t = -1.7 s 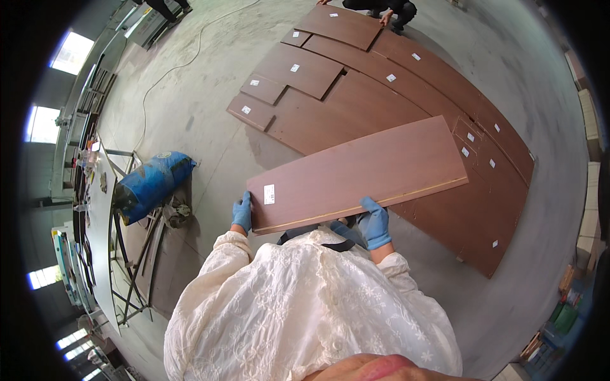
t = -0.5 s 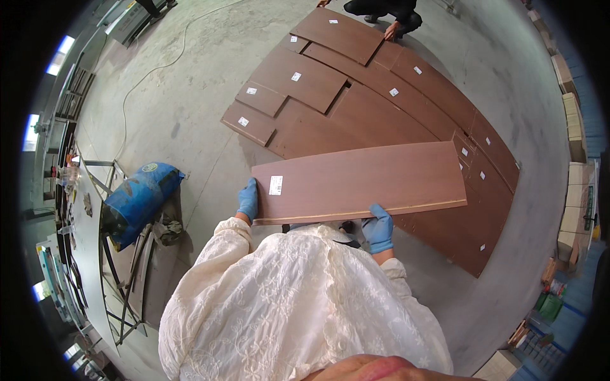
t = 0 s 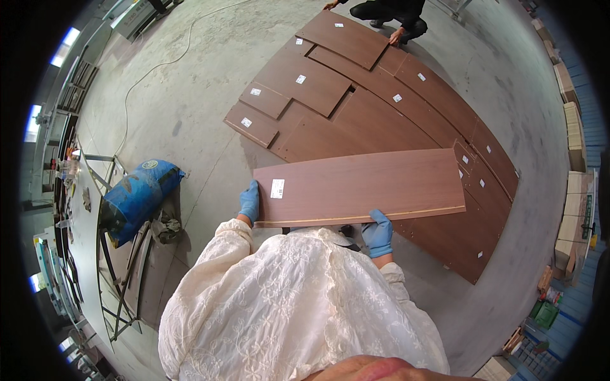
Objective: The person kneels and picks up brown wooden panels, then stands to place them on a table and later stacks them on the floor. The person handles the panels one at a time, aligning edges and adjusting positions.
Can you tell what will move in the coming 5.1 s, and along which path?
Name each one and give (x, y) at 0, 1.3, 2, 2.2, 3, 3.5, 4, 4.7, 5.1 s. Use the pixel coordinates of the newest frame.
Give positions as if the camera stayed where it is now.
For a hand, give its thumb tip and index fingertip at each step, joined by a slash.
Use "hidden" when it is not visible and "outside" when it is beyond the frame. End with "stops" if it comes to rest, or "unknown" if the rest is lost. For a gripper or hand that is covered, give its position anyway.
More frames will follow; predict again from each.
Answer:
long narrow brown wooden panel: (360, 188) (363, 191) (360, 188) (371, 192) (402, 160) (410, 125) (424, 119) (421, 112) (420, 114)
left hand: (255, 179)/(258, 190) (253, 180)/(251, 185) (286, 186)/(276, 171) (240, 186)/(225, 188) (376, 166)/(379, 169) (392, 129)/(394, 130) (398, 111)/(399, 112) stops
right hand: (371, 212)/(373, 203) (362, 214)/(366, 214) (354, 214)/(354, 209) (368, 212)/(369, 208) (407, 180)/(410, 180) (409, 170)/(410, 168) (407, 161)/(418, 160) stops

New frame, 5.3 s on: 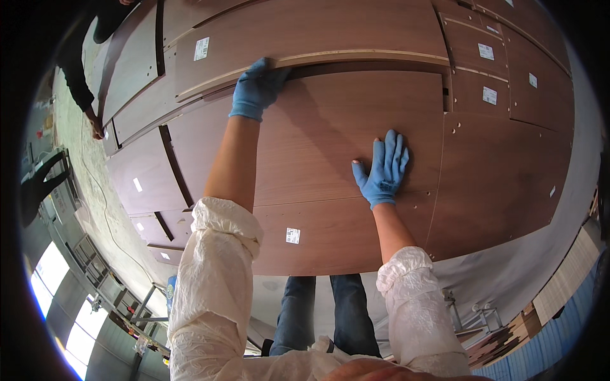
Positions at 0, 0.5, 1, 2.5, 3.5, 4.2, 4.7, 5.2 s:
long narrow brown wooden panel: (308, 27) (313, 33) (320, 31) (319, 36) (325, 41) (313, 31) stops
left hand: (261, 61)/(265, 58) (272, 55)/(272, 49) (334, 70)/(324, 37) (223, 73)/(189, 74) (229, 83)/(195, 82) (248, 141)/(218, 127) (266, 315)/(251, 308) (271, 344)/(263, 326)
right hand: (357, 157)/(377, 140) (356, 157)/(377, 141) (356, 158)/(376, 141) (355, 157)/(376, 141) (356, 157)/(377, 141) (359, 156)/(380, 138) (375, 170)/(391, 147) (374, 300)/(381, 290)

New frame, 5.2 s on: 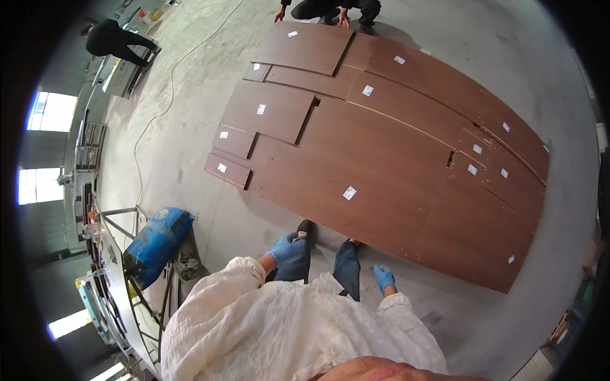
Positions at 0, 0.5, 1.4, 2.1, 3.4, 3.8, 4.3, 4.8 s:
left hand: (305, 243)/(296, 237) (242, 230)/(241, 228) (233, 271)/(236, 274) (233, 248)/(234, 246) (269, 252)/(266, 249) (279, 296)/(280, 289) (350, 312)/(355, 300) (402, 339)/(412, 325)
right hand: (374, 265)/(378, 266) (334, 259)/(337, 257) (312, 245)/(319, 246) (314, 297)/(319, 298) (262, 322)/(266, 320) (262, 333)/(260, 329) (315, 357)/(314, 355) (343, 362)/(332, 363)

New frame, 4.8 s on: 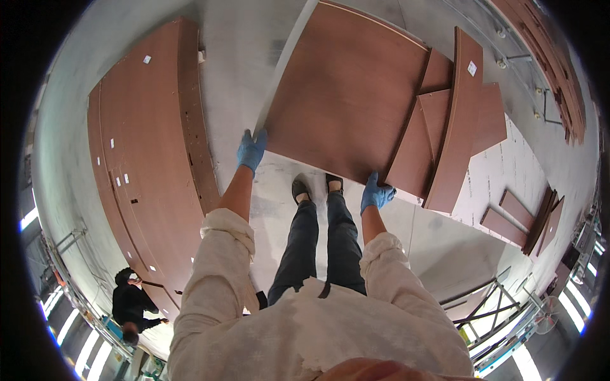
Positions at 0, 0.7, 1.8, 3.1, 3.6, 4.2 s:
square brown wooden panel: (343, 90) (332, 84) (227, 220) (221, 352) (233, 357) (253, 372)
left hand: (264, 131)/(246, 128) (242, 132)/(238, 135) (213, 279)/(234, 280) (270, 360)/(283, 354) (276, 365)/(287, 358) (293, 378)/(302, 374)
right hand: (373, 173)/(389, 180) (344, 179)/(360, 182) (346, 190)/(349, 198) (204, 319)/(214, 311) (215, 334)/(221, 325) (242, 352)/(248, 346)

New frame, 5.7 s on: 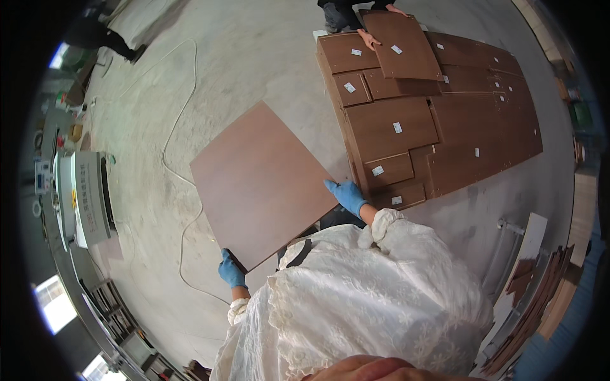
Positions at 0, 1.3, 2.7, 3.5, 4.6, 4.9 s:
square brown wooden panel: (261, 186) (276, 54) (344, 38) (359, 34) (333, 55) (325, 61)
left hand: (223, 248)/(234, 262) (216, 55)/(212, 69) (284, 45)/(283, 57) (304, 39)/(303, 51) (271, 38)/(262, 50) (259, 49)/(251, 62)
right hand: (327, 183)/(336, 195) (301, 97)/(292, 114) (389, 53)/(385, 65) (400, 43)/(399, 54) (364, 96)/(355, 102) (361, 96)/(351, 109)

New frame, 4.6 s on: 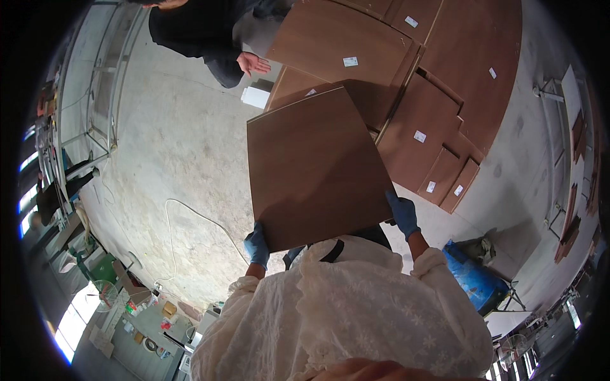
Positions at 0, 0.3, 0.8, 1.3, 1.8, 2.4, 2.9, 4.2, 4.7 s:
square brown wooden panel: (316, 169) (319, 183) (302, 191) (291, 186) (311, 134) (317, 98) stops
left hand: (256, 221)/(265, 233) (262, 235)/(271, 247) (248, 231)/(255, 242) (228, 216)/(232, 230) (241, 156)/(240, 174) (254, 110)/(252, 123) (263, 101)/(265, 105) (274, 81)/(269, 85) (278, 80)/(266, 83)
right hand: (390, 194)/(387, 206) (390, 202)/(390, 218) (371, 214)/(369, 232) (350, 230)/(348, 237) (362, 192)/(352, 203) (349, 159)/(343, 167) (346, 145)/(345, 149) stops

